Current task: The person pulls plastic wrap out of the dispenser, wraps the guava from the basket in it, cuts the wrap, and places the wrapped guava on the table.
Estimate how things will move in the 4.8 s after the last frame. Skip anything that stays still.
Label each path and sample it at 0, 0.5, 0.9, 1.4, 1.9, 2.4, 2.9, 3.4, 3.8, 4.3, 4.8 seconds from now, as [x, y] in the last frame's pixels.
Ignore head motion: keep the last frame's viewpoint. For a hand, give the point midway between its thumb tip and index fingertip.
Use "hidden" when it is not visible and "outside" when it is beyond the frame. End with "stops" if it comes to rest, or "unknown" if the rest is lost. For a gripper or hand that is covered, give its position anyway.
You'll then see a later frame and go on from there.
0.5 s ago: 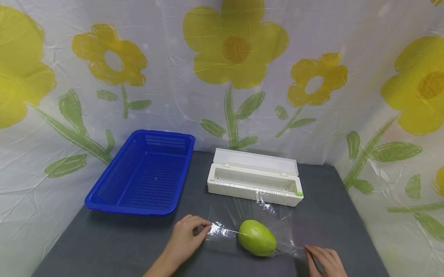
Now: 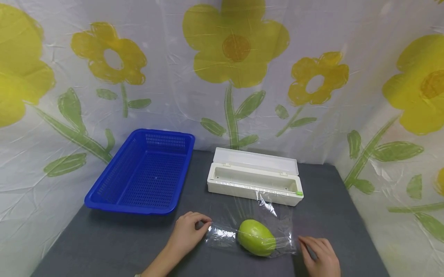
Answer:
left hand: [207, 222] [208, 223] [210, 225] [211, 226] [212, 226] [213, 227] [213, 229] [210, 231] [216, 230] [227, 230] [239, 230]
right hand: [294, 236] [288, 236] [280, 235] [276, 235] [276, 236] [274, 235] [275, 237] [280, 238] [280, 239] [282, 238] [274, 236]

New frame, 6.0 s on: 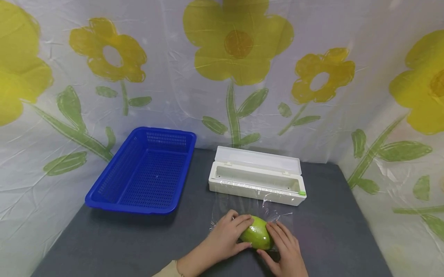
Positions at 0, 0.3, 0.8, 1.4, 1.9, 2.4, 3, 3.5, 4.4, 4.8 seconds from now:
green guava: [256, 233] [255, 231] [255, 227] [255, 225] [255, 224] [254, 223] [253, 221] [252, 219] [255, 214] [253, 212]
clear plastic wrap sheet: [253, 218] [252, 215] [252, 213] [252, 212] [252, 211] [252, 211] [252, 210] [251, 208] stops
left hand: [249, 232] [248, 229] [247, 220] [248, 221] [249, 228] [247, 222] [246, 219] [244, 216] [249, 212] [248, 210]
right hand: [256, 235] [257, 235] [257, 230] [257, 227] [257, 226] [257, 225] [254, 225] [255, 221] [255, 215] [254, 216]

